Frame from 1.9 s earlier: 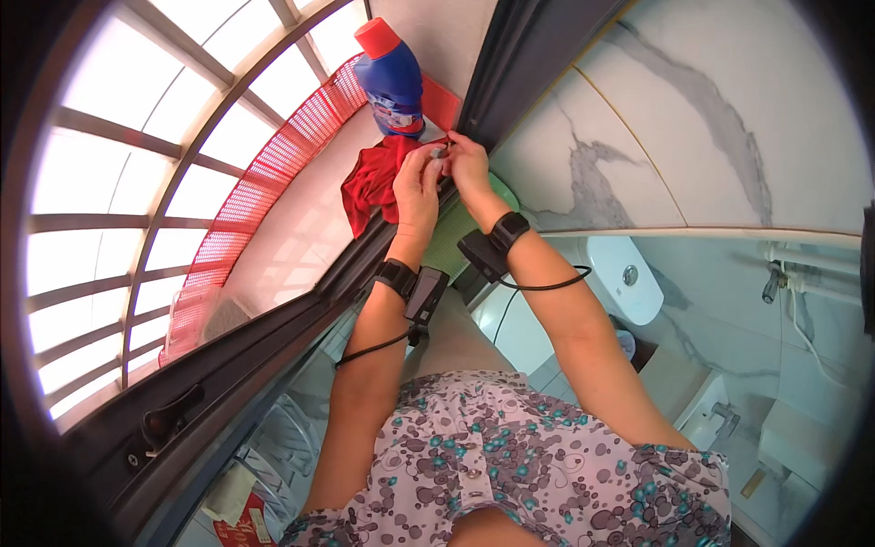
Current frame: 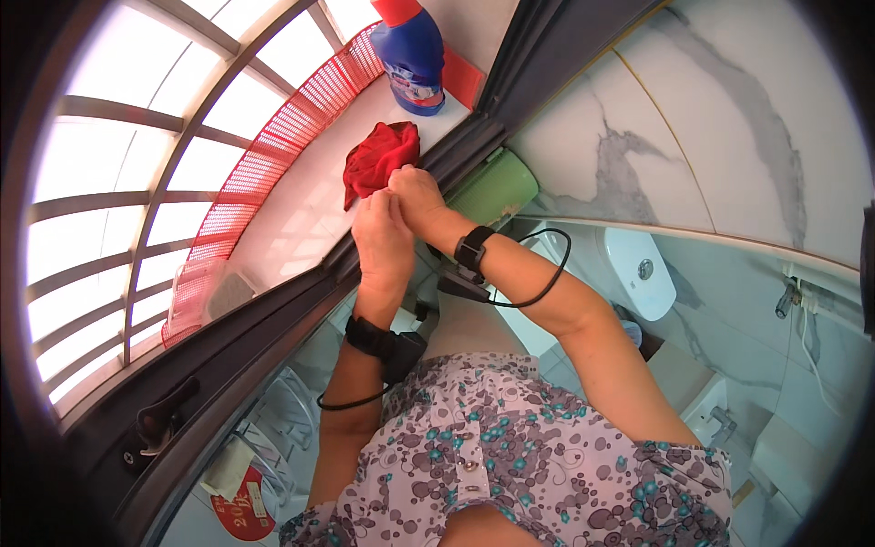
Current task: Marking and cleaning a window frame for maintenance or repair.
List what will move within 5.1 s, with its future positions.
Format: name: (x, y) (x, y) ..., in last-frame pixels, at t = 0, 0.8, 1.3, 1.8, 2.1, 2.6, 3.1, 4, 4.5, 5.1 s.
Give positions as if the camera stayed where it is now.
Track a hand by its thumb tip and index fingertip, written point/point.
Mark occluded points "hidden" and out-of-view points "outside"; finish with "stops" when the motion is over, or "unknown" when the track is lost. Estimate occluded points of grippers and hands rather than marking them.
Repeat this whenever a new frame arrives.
red cloth: (379, 160) (359, 175) (377, 178) (352, 168) (327, 174) (371, 143) (336, 189) (349, 199) (341, 195) (339, 201)
small black and yellow brush: hidden (417, 140) (443, 115) (399, 119) (415, 109) (454, 122) (358, 182) (351, 228) (345, 247) (337, 243)
left hand: (393, 196)/(394, 191) (429, 253)/(433, 243) (431, 247)/(431, 232) (374, 199)/(362, 188) (324, 175)/(303, 164) (389, 180)/(334, 144) (415, 236)/(380, 208) (437, 277)/(418, 224) (428, 284)/(410, 228) (428, 285)/(413, 233)
right hand: (387, 195)/(397, 193) (379, 156)/(372, 165) (416, 120)/(421, 129) (375, 115)/(360, 123) (377, 103)/(369, 114) (415, 111)/(396, 113) (332, 206)/(334, 216) (335, 251)/(333, 250) (331, 256)/(338, 251) (323, 260)/(329, 259)

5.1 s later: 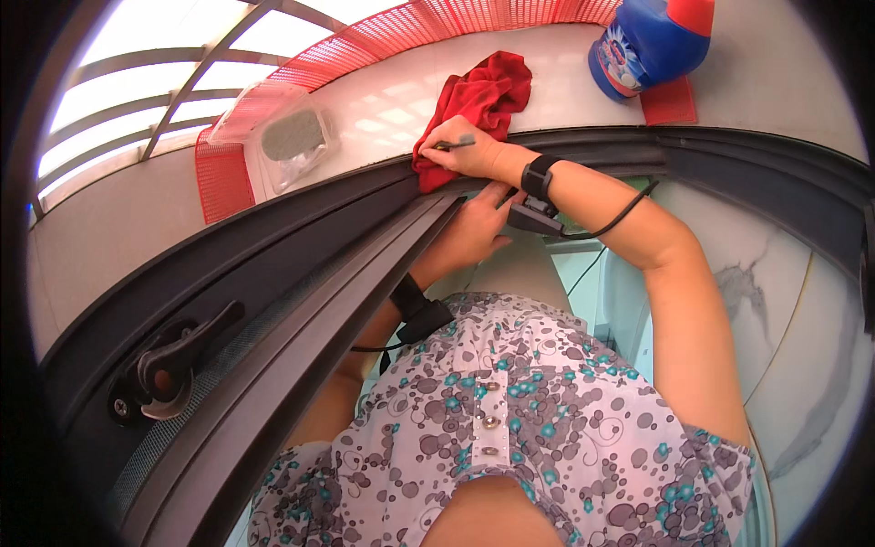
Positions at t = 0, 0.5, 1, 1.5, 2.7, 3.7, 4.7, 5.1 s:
red cloth: (476, 107) (486, 103) (486, 107) (486, 103) (488, 104) (488, 104) (544, 113) (556, 99)
small black and yellow brush: (448, 144) (492, 126) (471, 137) (456, 139) (458, 153) (456, 151) (549, 176) (572, 146)
left hand: (509, 238)/(529, 186) (511, 240)/(536, 184) (513, 238)/(537, 187) (511, 238)/(531, 187) (510, 238)/(538, 185) (507, 240)/(529, 197) (527, 182)/(546, 148) (552, 151)/(579, 122)
right hand: (426, 151)/(431, 152) (460, 132)/(462, 137) (442, 145)/(448, 150) (434, 151)/(437, 151) (445, 158)/(443, 154) (436, 164)/(436, 163) (580, 159)/(586, 148) (611, 150)/(614, 138)

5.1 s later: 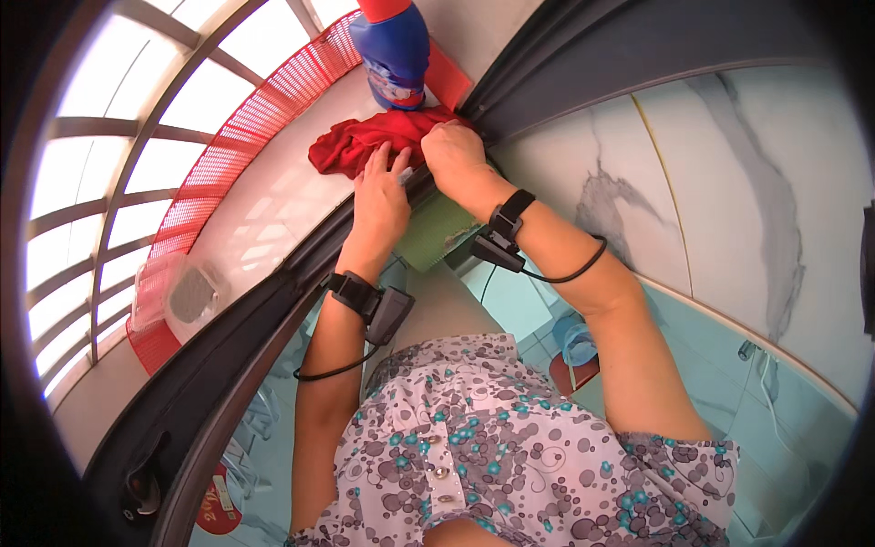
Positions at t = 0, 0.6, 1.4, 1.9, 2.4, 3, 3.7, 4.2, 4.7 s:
red cloth: (372, 142) (372, 151) (377, 163) (380, 158) (382, 160) (390, 169) (384, 172) (381, 173) (357, 193)
small black and yellow brush: (410, 172) (383, 191) (396, 207) (392, 190) (419, 181) (418, 221) (517, 259) (505, 255) (535, 265)
left hand: (395, 189)/(402, 149) (377, 183)/(385, 172) (390, 208)/(399, 187) (405, 196)/(406, 189) (429, 187)/(422, 183) (385, 180)/(382, 182) (478, 159)/(488, 145) (461, 168)/(470, 159) (432, 188)/(434, 181)
right hand: (446, 153)/(442, 141) (416, 161)/(416, 153) (425, 173)/(426, 164) (424, 173)/(425, 168) (452, 157)/(456, 147) (443, 189)/(445, 177) (503, 227)/(503, 223) (487, 221)/(490, 222) (516, 233)/(517, 236)

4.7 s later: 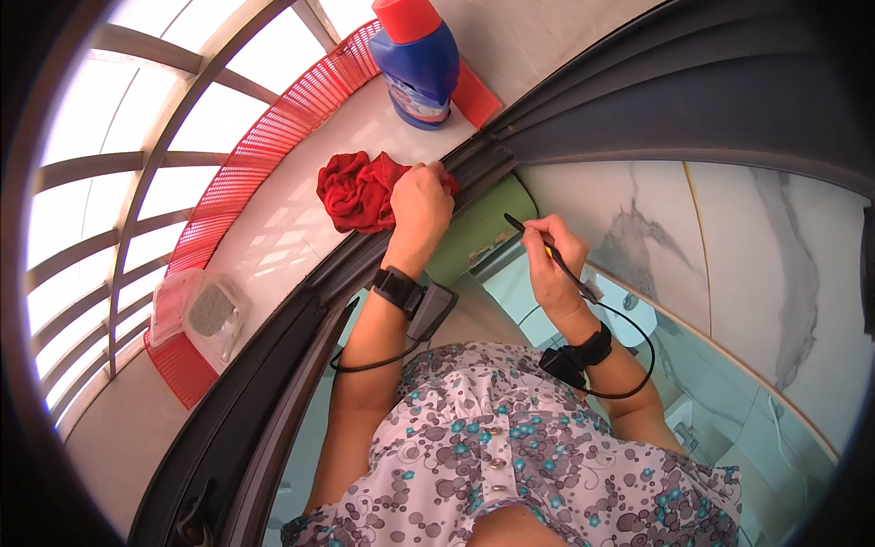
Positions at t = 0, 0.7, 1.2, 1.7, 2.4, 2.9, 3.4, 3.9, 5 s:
red cloth: (369, 190) (393, 184) (392, 182) (453, 71) (709, 15) (582, 61) (431, 133) (427, 125) (376, 135)
small black and yellow brush: (550, 254) (562, 266) (541, 254) (540, 248) (541, 219) (536, 229) (538, 240) (529, 240) (516, 240)
left hand: (443, 183)/(445, 175) (493, 147)/(489, 142) (505, 123)/(502, 116) (650, 59)/(690, 5) (687, 95)/outside (616, 94)/outside (497, 103)/(507, 88) (495, 136)/(494, 123) (456, 135)/(466, 119)
right hand: (531, 225)/(532, 228) (539, 240)/(538, 243) (521, 230)/(520, 231) (513, 217)/(511, 222) (520, 209)/(524, 199) (519, 207)/(520, 215) (515, 220)/(518, 223) (507, 219)/(506, 221) (492, 225)/(492, 226)

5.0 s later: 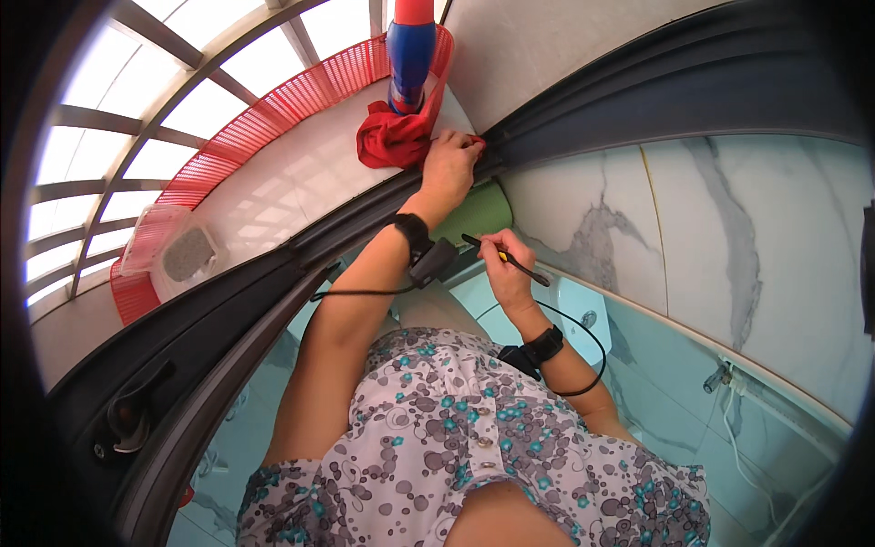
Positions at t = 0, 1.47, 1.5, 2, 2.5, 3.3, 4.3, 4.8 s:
red cloth: (396, 137) (381, 137) (386, 136) (374, 149) (413, 158) (392, 163) (408, 161) (378, 166)
small black and yellow brush: (505, 257) (501, 228) (501, 226) (522, 220) (530, 218) (509, 205) (512, 167) (422, 209)
left hand: (467, 154)/(479, 141) (393, 158)/(369, 135) (381, 154)/(358, 138) (418, 171)/(404, 154) (484, 181)/(483, 151) (465, 167)/(446, 155) (478, 174)/(490, 159) (420, 200)/(418, 183)
right hand: (485, 239)/(485, 241) (482, 206)/(480, 209) (481, 206)/(479, 209) (501, 193)/(499, 195) (516, 177)/(517, 175) (494, 175)/(497, 178) (499, 147)/(505, 158) (422, 191)/(427, 188)

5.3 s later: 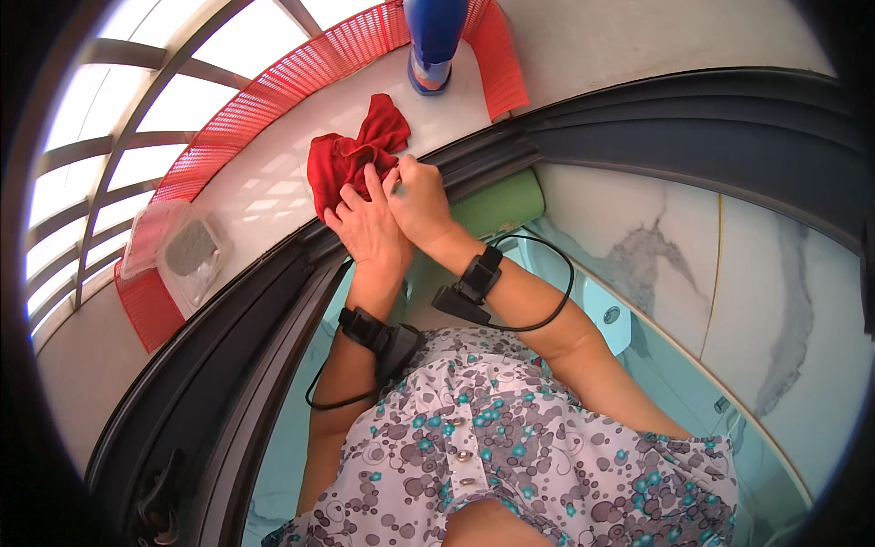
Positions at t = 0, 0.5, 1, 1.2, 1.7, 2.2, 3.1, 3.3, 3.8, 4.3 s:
red cloth: (354, 155) (355, 154) (321, 127) (310, 135) (346, 115) (364, 126) (377, 144) (378, 144) (365, 149) (393, 141)
small black and yellow brush: (398, 185) (412, 157) (353, 86) (362, 78) (385, 86) (406, 94) (471, 129) (457, 148) (378, 184) (448, 168)
left hand: (394, 207)/(369, 165) (386, 200)/(354, 159) (335, 174)/(280, 126) (306, 200)/(241, 157) (328, 195)/(279, 146) (425, 205)/(404, 160) (378, 180)/(373, 165) (392, 210)/(382, 192) (398, 235)/(374, 212) (414, 237)/(416, 224)
right hand: (388, 177)/(396, 176) (383, 166)/(386, 174) (336, 78)/(336, 93) (332, 68)/(333, 98) (359, 45)/(351, 56) (365, 68)/(365, 80) (420, 97)/(412, 83) (425, 144)/(418, 151) (352, 192)/(351, 189) (423, 166)/(419, 162)

